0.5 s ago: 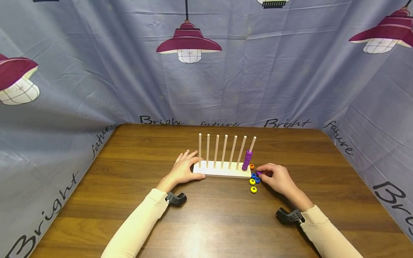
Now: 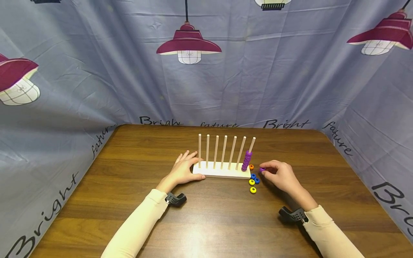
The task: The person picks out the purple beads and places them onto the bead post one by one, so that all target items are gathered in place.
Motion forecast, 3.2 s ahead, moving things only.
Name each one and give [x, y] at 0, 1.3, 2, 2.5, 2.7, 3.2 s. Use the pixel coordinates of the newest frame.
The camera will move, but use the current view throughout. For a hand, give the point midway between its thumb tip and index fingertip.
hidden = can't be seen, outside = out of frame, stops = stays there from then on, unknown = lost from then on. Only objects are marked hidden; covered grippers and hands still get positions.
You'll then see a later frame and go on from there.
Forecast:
purple bead: [262, 170] [262, 142] [257, 136] [253, 140] [253, 141] [250, 151]
right hand: [267, 170] [267, 142] [262, 136] [258, 140] stops

